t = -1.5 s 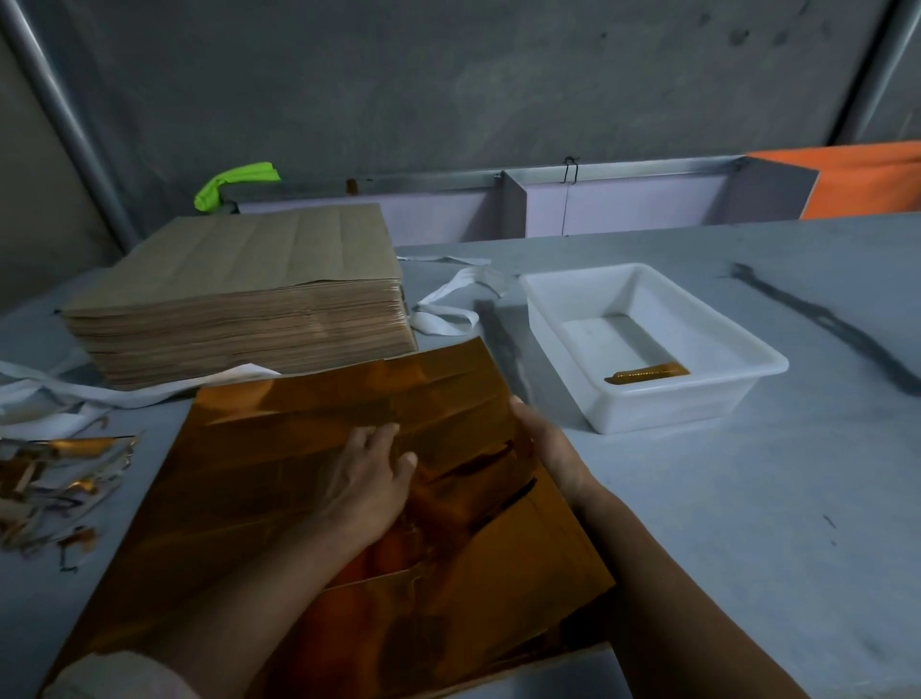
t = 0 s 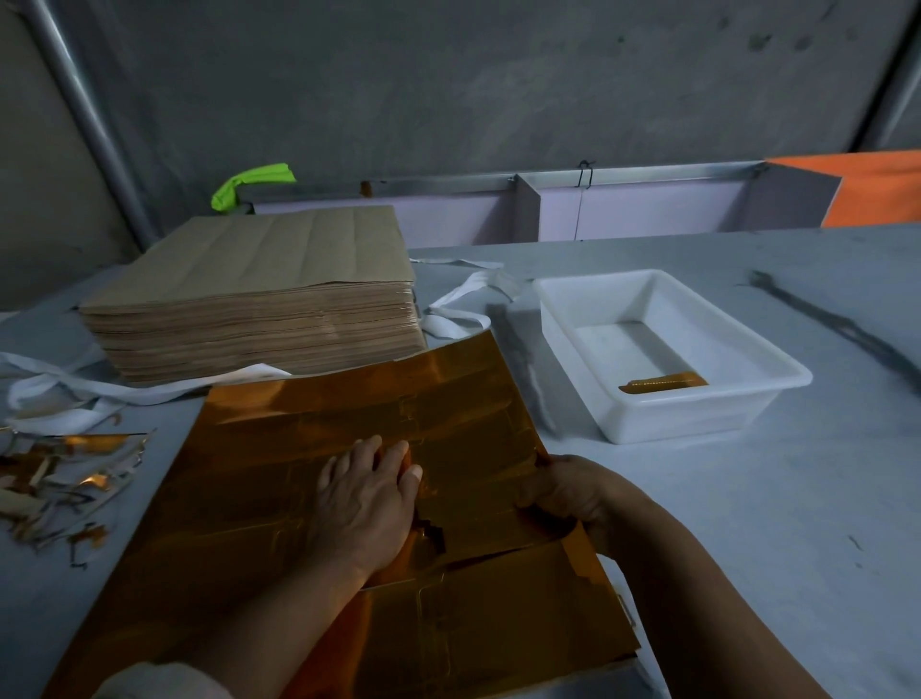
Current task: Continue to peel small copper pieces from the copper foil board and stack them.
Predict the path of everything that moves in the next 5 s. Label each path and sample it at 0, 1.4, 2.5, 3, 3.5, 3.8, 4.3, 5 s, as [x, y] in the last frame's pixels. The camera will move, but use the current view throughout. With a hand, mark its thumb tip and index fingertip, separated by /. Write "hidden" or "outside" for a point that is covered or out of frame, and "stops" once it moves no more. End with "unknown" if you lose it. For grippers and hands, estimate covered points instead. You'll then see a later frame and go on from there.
bunch of small copper pieces: [489, 512] [468, 502] [415, 560] [426, 556] [441, 520] [469, 445] [483, 435] [482, 432]
left hand: [413, 462]/[403, 433] [446, 498]/[433, 491] [397, 503]/[410, 491] [408, 513]/[416, 500] [413, 492]/[421, 480] [427, 439]/[419, 435] [489, 459]/[471, 390] [486, 445]/[488, 416]
right hand: [517, 508]/[504, 495] [512, 448]/[528, 473] [521, 455]/[503, 490] [521, 453]/[502, 489] [521, 455]/[507, 492] [522, 451]/[501, 491] [515, 454]/[499, 488] [537, 432]/[507, 488]

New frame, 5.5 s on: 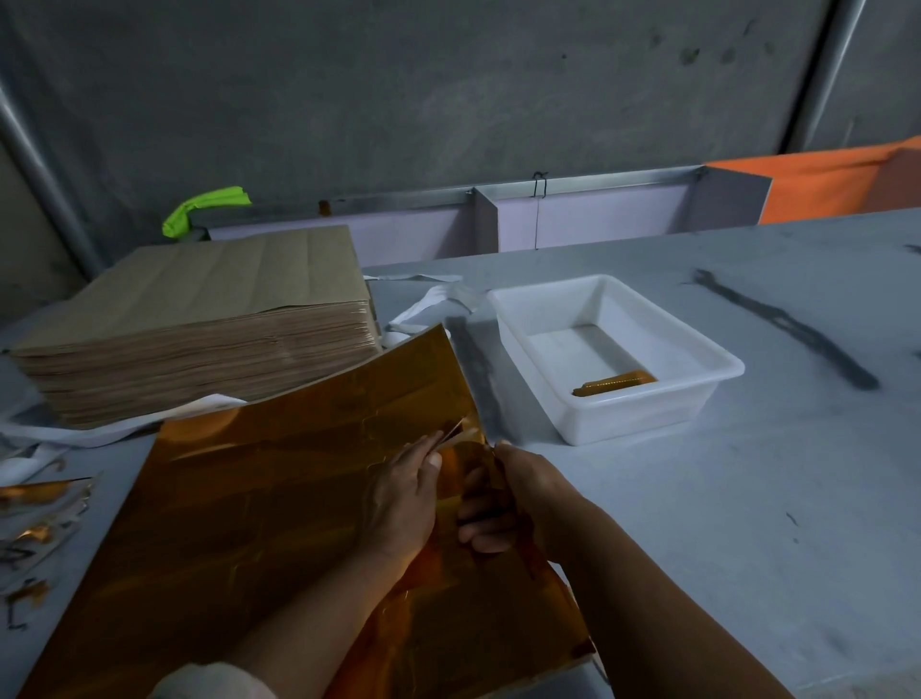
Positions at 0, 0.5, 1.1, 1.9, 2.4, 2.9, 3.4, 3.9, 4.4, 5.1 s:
bunch of small copper pieces: [443, 440] [403, 410] [428, 423] [415, 476] stops
bunch of small copper pieces: hidden hidden [478, 618] [474, 598] [484, 586] [489, 600] [496, 584] [531, 547] [486, 568] [423, 547]
left hand: [435, 449]/[442, 429] [399, 433]/[405, 448] [425, 445]/[427, 443] [382, 558]/[384, 505] [381, 559]/[387, 509] [376, 551]/[379, 503] [399, 564]/[412, 528] [401, 565]/[410, 528] [378, 464]/[411, 503] [350, 530]/[357, 520]
right hand: [497, 445]/[469, 491] [493, 439]/[476, 485] [468, 491]/[485, 502] [510, 564]/[491, 535] [524, 553]/[506, 532] [531, 564]/[513, 521] [552, 547]/[543, 508] [565, 530]/[555, 507] [529, 534]/[528, 516] [530, 508]/[504, 522]

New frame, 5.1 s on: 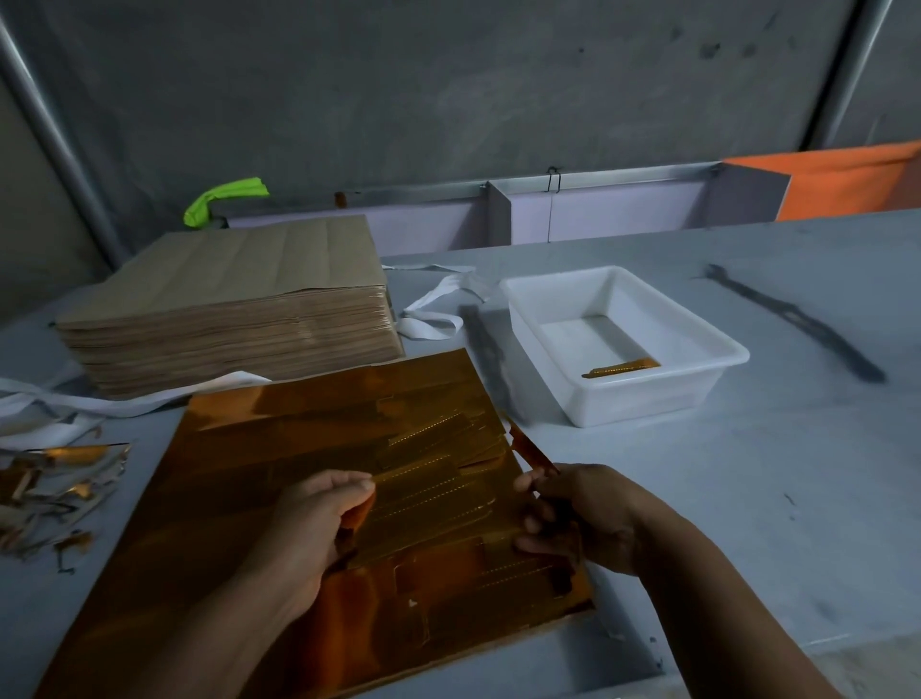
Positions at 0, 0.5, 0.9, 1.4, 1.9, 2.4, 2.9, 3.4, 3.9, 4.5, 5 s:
large copper foil board: [328, 512] [328, 512] [328, 512] [328, 512] [328, 512] [330, 500] [332, 504] [336, 499] [334, 483] [339, 481] [343, 481]
bunch of small copper pieces: [429, 444] [429, 444] [439, 454] [447, 428] [459, 432] [452, 436] [456, 440] [486, 442] [491, 450] [498, 446] [568, 463]
bunch of small copper pieces: [436, 512] [439, 492] [439, 463] hidden hidden hidden hidden hidden hidden hidden hidden
left hand: [369, 493]/[375, 485] [377, 465]/[388, 454] [378, 436]/[399, 436] [425, 441]/[399, 387] [449, 468]/[432, 418] [435, 447]/[440, 428] [382, 437]/[382, 407] [382, 435]/[381, 408] [422, 418]/[442, 356] [482, 466]/[498, 396] [446, 425]/[476, 364]
right hand: [538, 479]/[513, 492] [472, 427]/[495, 407] [479, 441]/[478, 419] [488, 408]/[487, 388] [495, 395]/[500, 384] [429, 403]/[433, 445] [457, 429]/[450, 443] [500, 437]/[500, 448] [503, 436]/[502, 450] [514, 437]/[506, 464] [582, 458]/[582, 481]

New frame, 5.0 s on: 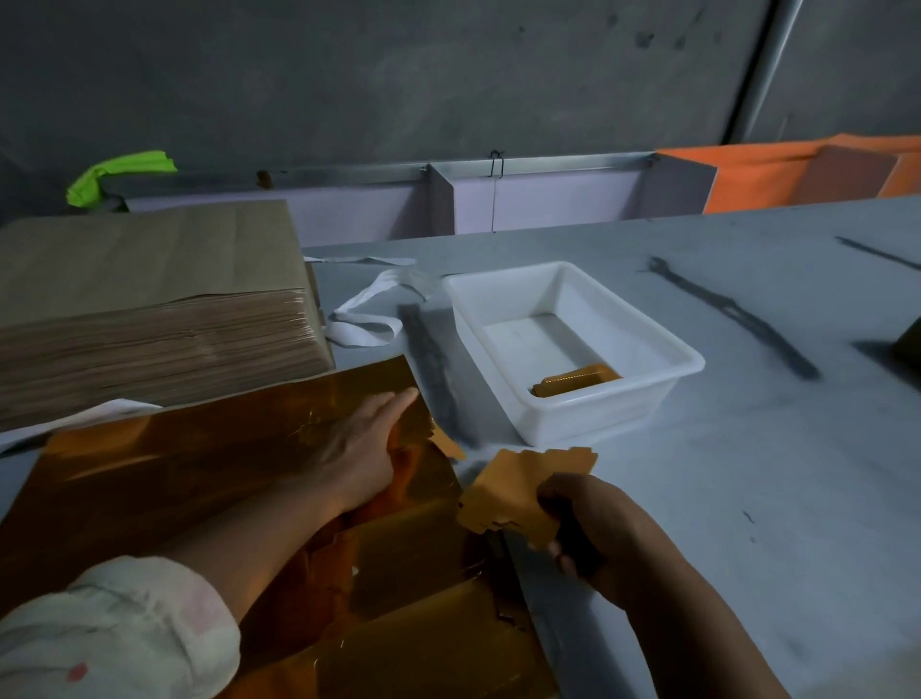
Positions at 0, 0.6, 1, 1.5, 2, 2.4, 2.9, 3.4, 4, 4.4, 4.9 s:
bunch of small copper pieces: [521, 490] [595, 476] [616, 485] stops
bunch of small copper pieces: hidden [370, 426] [371, 428] [367, 397] [366, 408] [368, 416] [385, 413] [401, 414] [420, 417] [459, 427] [493, 432]
thin foil scrap strip: hidden hidden hidden hidden hidden hidden [459, 390] [476, 386] [495, 387] [483, 365] [533, 373]
left hand: [382, 454]/[416, 381] [360, 466]/[348, 425] [357, 447]/[351, 424] [339, 413]/[337, 418] [339, 424]/[342, 420] [279, 435]/[291, 393] stops
right hand: [538, 490]/[538, 516] [626, 463]/[596, 522] [523, 486]/[515, 538] [448, 447]/[444, 483] [357, 423]/[356, 429] [370, 431]/[360, 438] [392, 413]/[382, 416] [417, 412]/[414, 410] [437, 421]/[435, 413] [478, 414]/[478, 412] [517, 408]/[505, 404]

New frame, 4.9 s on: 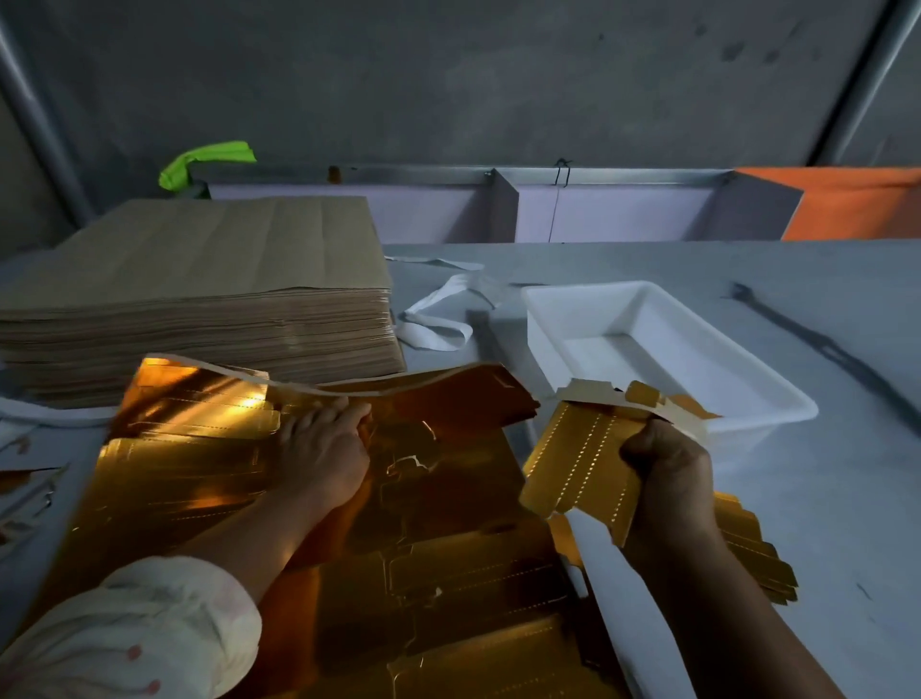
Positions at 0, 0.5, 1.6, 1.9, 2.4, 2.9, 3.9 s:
bunch of small copper pieces: [587, 461] [533, 434] [433, 396] [424, 383] [403, 399] [452, 408] [492, 390]
thin foil scrap strip: [630, 402] [580, 374] [498, 368] [484, 352] [466, 382] [409, 281] [396, 377]
left hand: [357, 429]/[362, 390] [358, 411]/[356, 404] [439, 319]/[446, 327] [433, 314]/[440, 320] [437, 325]/[443, 322] [366, 268]/[366, 271] [380, 385]/[396, 365]
right hand: [615, 438]/[609, 434] [560, 409]/[555, 413] [446, 426]/[447, 422] [424, 411]/[430, 405] [397, 417]/[407, 428] [446, 437]/[451, 431] [479, 415]/[486, 416]

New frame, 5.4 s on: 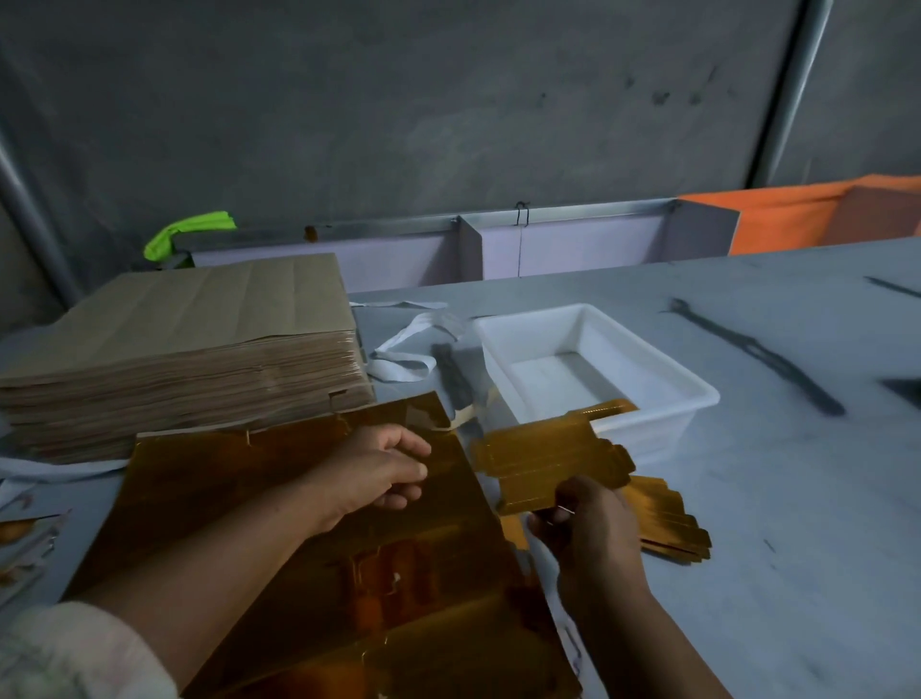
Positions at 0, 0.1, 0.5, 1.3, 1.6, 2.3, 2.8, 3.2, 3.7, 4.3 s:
large copper foil board: [309, 555] [309, 555] [309, 555] [309, 555] [309, 555] [309, 555] [309, 555] [309, 555] [309, 555] [305, 577]
bunch of small copper pieces: [554, 461] [594, 476] [608, 497] [613, 511] stops
left hand: [422, 472]/[432, 452] [421, 487]/[431, 469] [372, 520]/[386, 500] [355, 664]/[412, 643] [366, 694]/[392, 674] [361, 576]/[377, 514] [355, 538]/[373, 531] [352, 543]/[380, 526] [335, 514]/[348, 515] [300, 451]/[308, 454]
right hand: [550, 493]/[543, 482] [590, 509]/[583, 499] [614, 492]/[585, 518] [403, 573]/[412, 600] [400, 593]/[411, 620] [397, 570]/[400, 578] [368, 599]/[372, 582] [372, 595]/[374, 587] [382, 569]/[386, 576] [363, 550]/[373, 568]

